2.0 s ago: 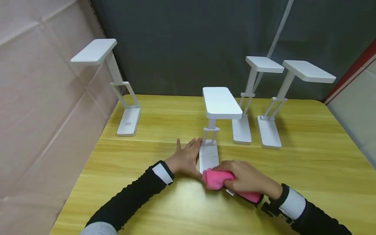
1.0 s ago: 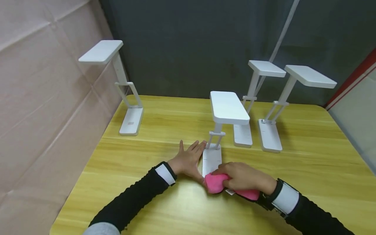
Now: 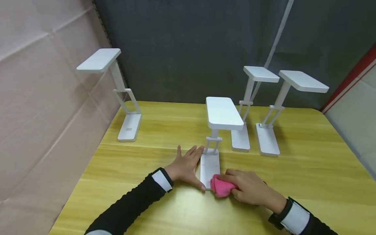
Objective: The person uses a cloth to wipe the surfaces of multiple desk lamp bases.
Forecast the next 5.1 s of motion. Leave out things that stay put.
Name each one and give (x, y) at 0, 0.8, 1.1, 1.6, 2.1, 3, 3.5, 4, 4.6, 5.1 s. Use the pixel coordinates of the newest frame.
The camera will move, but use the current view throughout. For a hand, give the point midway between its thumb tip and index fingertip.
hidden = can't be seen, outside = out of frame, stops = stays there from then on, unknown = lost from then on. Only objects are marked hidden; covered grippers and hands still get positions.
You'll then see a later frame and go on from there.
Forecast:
pink cloth: (223, 187) (206, 164) (210, 183) (218, 174) (220, 175) (205, 164) (211, 188) (221, 166) (223, 180) (219, 203)
right hand: (226, 185) (211, 164) (214, 180) (222, 174) (225, 174) (210, 163) (215, 189) (225, 167) (226, 179) (222, 197)

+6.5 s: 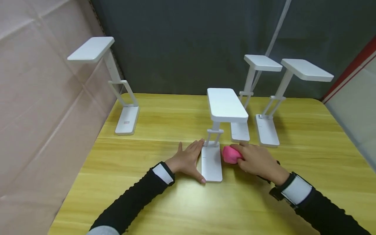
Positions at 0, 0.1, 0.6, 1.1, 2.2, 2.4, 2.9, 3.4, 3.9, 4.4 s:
pink cloth: (231, 155) (227, 150) (228, 165) (232, 188) (230, 189) (224, 198) (204, 193) (226, 192) (199, 192) (223, 189)
right hand: (236, 156) (235, 152) (231, 162) (234, 180) (233, 185) (227, 197) (211, 195) (233, 197) (209, 194) (230, 192)

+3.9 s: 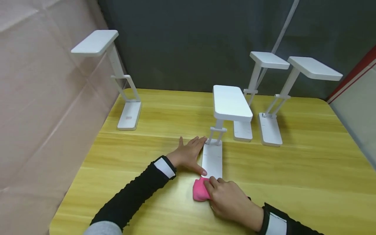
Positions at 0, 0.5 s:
pink cloth: (201, 189) (225, 187)
right hand: (210, 192) (231, 191)

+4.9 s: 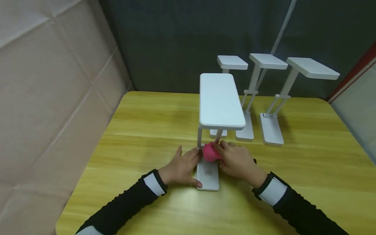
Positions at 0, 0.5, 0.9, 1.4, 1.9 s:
pink cloth: hidden (212, 171) (217, 193) (203, 151) (203, 174)

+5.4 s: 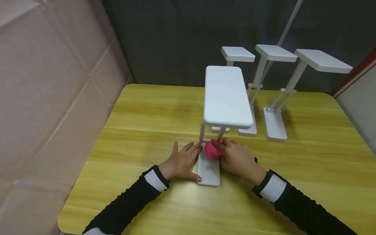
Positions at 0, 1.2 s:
pink cloth: (212, 150) (204, 150)
right hand: (219, 151) (211, 150)

